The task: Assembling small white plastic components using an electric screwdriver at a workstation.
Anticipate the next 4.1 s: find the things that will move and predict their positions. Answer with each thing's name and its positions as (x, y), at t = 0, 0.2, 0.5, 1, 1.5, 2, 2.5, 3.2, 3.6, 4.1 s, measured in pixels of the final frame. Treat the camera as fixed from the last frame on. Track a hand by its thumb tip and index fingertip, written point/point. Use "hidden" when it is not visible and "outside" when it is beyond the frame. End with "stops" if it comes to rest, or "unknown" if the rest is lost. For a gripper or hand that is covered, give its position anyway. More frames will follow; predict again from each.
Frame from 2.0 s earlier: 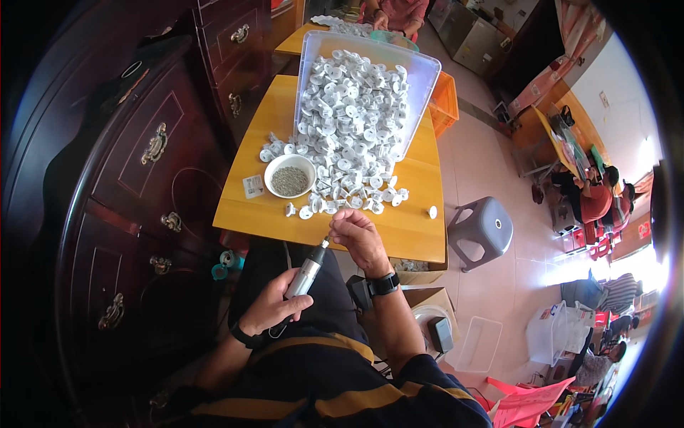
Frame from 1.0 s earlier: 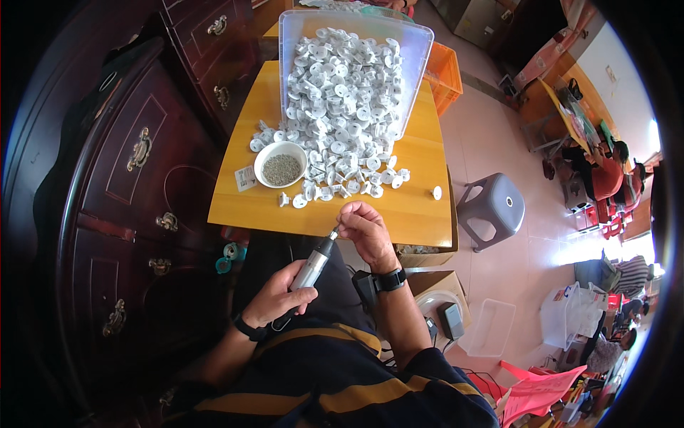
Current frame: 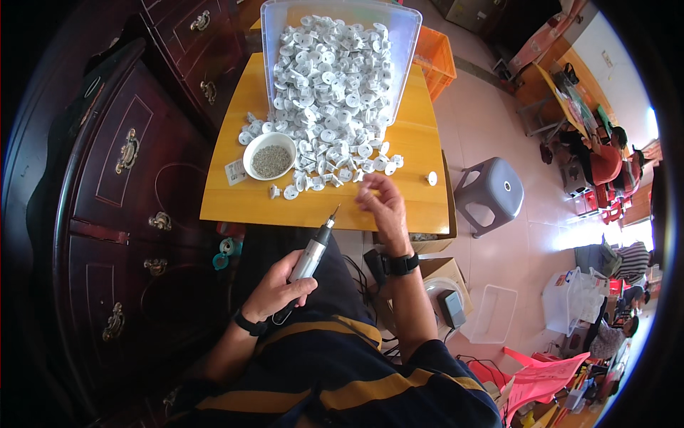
silver electric screwdriver: (309, 259) (309, 261) (307, 261) (307, 264) (321, 259) (323, 255) (322, 255) (325, 251) (327, 258) (302, 259)
small white plastic component: (390, 168) (390, 168) (384, 170) (371, 200) (356, 206) (357, 206) (355, 207) (356, 209) (389, 197) (439, 191)
left hand: (316, 282)/(319, 259) (316, 284)/(317, 261) (313, 283)/(314, 263) (313, 285)/(314, 267) (329, 279)/(330, 261) (334, 273)/(332, 258) (333, 272)/(333, 257) (332, 264)/(331, 262) (328, 275)/(331, 273) (305, 276)/(309, 271)
right hand: (363, 189)/(365, 178) (388, 172)/(396, 160) (379, 173)/(385, 168) (365, 204)/(363, 195) (354, 209)/(353, 198) (356, 210)/(356, 200) (355, 212)/(354, 201) (356, 212)/(355, 203) (382, 199)/(382, 192) (365, 163)/(363, 153)

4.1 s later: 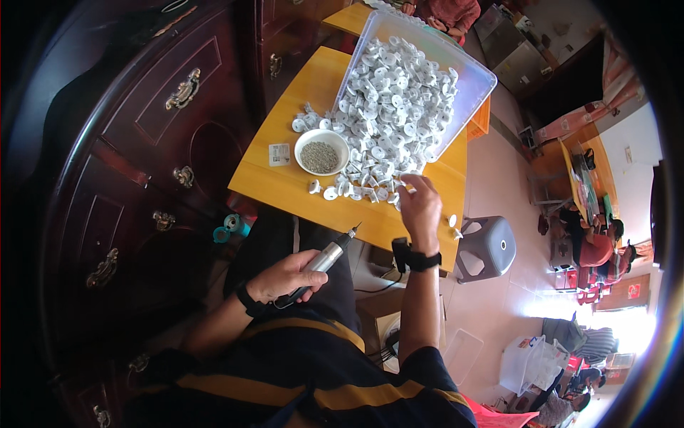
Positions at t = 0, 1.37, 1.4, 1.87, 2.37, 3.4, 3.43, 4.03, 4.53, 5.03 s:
silver electric screwdriver: (325, 259) (304, 254) (306, 254) (323, 265) (329, 270) (333, 265) (333, 266) (342, 261) (347, 258) (347, 258)
small white plastic component: (416, 206) (416, 206) (416, 206) (416, 206) (416, 206) (407, 215) (407, 216) (398, 223) (391, 224) (388, 226)
left hand: (325, 276)/(326, 272) (307, 275)/(308, 268) (308, 276)/(309, 267) (327, 289)/(329, 270) (332, 292)/(334, 273) (337, 288)/(338, 271) (338, 288)/(338, 271) (346, 284)/(347, 266) (352, 278)/(350, 266) (353, 277)/(351, 266)
right hand: (402, 189)/(403, 179) (350, 175)/(348, 174) (355, 180)/(353, 180) (370, 222)/(368, 219) (373, 231)/(376, 225) (397, 213)/(404, 210) (398, 214)/(404, 212) (389, 221)/(390, 211) (381, 226)/(383, 215) (380, 227)/(383, 218)

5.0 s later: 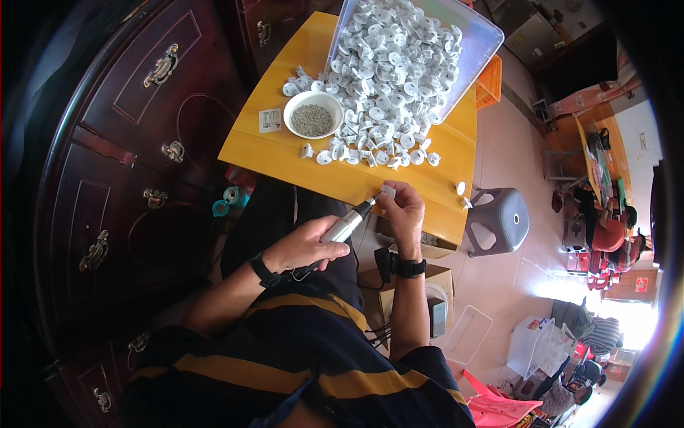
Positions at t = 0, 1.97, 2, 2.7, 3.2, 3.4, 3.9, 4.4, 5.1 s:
silver electric screwdriver: (343, 227) (320, 228) (318, 226) (297, 224) (302, 223) (308, 224) (314, 229) (318, 229) (320, 229)
small white plastic component: (387, 192) (459, 202) stops
left hand: (349, 248)/(348, 236) (324, 246)/(325, 241) (321, 246)/(323, 240) (299, 244)/(304, 235) (305, 247)/(311, 233) (311, 251)/(316, 235) (318, 254)/(321, 237) (320, 253)/(328, 237) (325, 254)/(329, 230)
right hand: (381, 194)/(384, 184) (399, 150)/(400, 139) (389, 144)/(390, 133) (320, 116)/(320, 116) (354, 139)/(352, 138) (359, 165)/(355, 163) (362, 182)/(359, 174) (365, 185)/(362, 176) (409, 171)/(419, 163)

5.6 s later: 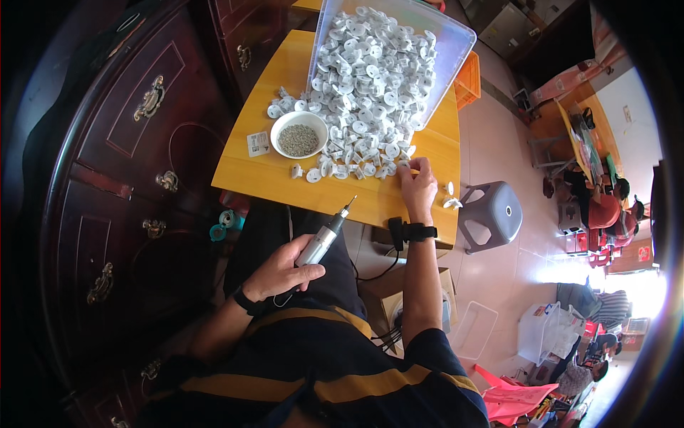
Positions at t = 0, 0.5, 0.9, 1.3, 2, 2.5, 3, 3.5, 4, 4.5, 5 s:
silver electric screwdriver: (321, 247) (326, 249) (328, 248) (331, 245) (333, 242) (335, 242) (335, 245) (328, 248) (319, 248) (305, 249) (289, 250)
small white plastic component: (404, 165) (392, 197) (375, 201) (372, 201) (371, 203) (371, 207) (384, 201) hidden hidden hidden hidden
right hand: (402, 166)/(411, 165) (390, 197)/(392, 191) (374, 201)/(376, 191) (370, 203)/(372, 195) (370, 204)/(372, 198) (369, 210)/(371, 199) (383, 203)/(384, 198) (428, 170)/(433, 153) (407, 174)/(408, 156) (401, 163)/(401, 149) (311, 137)/(315, 136)

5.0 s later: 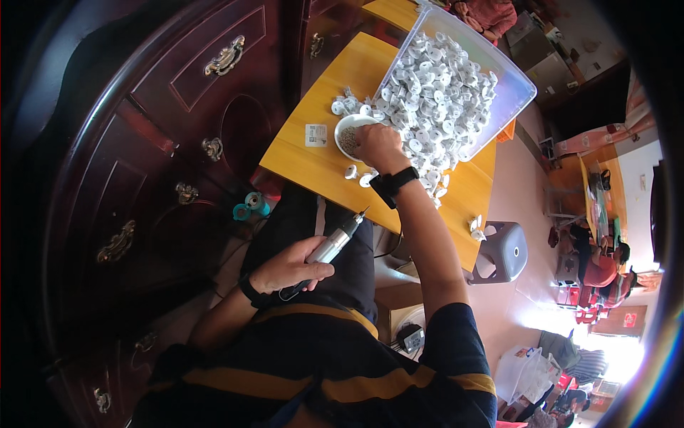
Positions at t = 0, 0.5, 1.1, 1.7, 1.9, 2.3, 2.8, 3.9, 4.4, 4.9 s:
silver electric screwdriver: (329, 247) (326, 244) (352, 255) (363, 259) stops
left hand: (333, 270)/(336, 257) (329, 267)/(334, 252) (357, 280)/(359, 258) (366, 285)/(368, 259) (367, 285)/(368, 258) (369, 285)/(369, 260) (368, 286)/(369, 256) (366, 282)/(370, 259) stops
right hand: (364, 142)/(366, 141) (363, 135)/(364, 135) (409, 212)/(411, 212) (415, 214)/(413, 210) (415, 218)/(412, 214) (412, 221)/(412, 217) (412, 221)/(411, 215) (414, 218)/(410, 205) (428, 210)/(440, 198) (434, 211)/(438, 203)

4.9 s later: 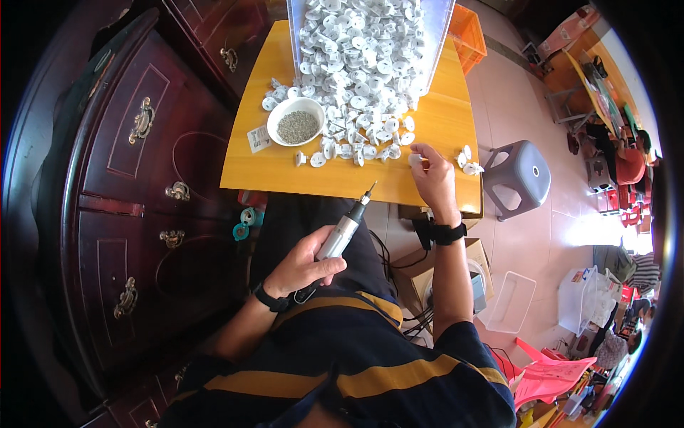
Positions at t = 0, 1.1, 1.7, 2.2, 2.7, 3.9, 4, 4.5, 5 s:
silver electric screwdriver: (339, 238) (360, 222) (360, 221) (361, 220) (352, 228) (300, 233) (303, 232) (306, 233) (316, 235)
small white plastic component: (416, 160) (399, 173) (398, 176) (397, 177) (446, 173) hidden hidden hidden hidden
left hand: (346, 264)/(349, 236) (368, 239)/(368, 225) (368, 235)/(368, 227) (367, 231)/(367, 231) (358, 245)/(358, 239) (306, 252)/(311, 240) (308, 252)/(313, 238) (313, 253)/(317, 239) (324, 259)/(327, 234)
right hand: (413, 161)/(415, 151) (395, 177)/(394, 168) (392, 179)/(393, 171) (391, 179)/(392, 172) (440, 173)/(441, 162) (306, 122)/(309, 120) (302, 120)/(305, 118) (301, 117)/(298, 117) (356, 159)/(360, 158)

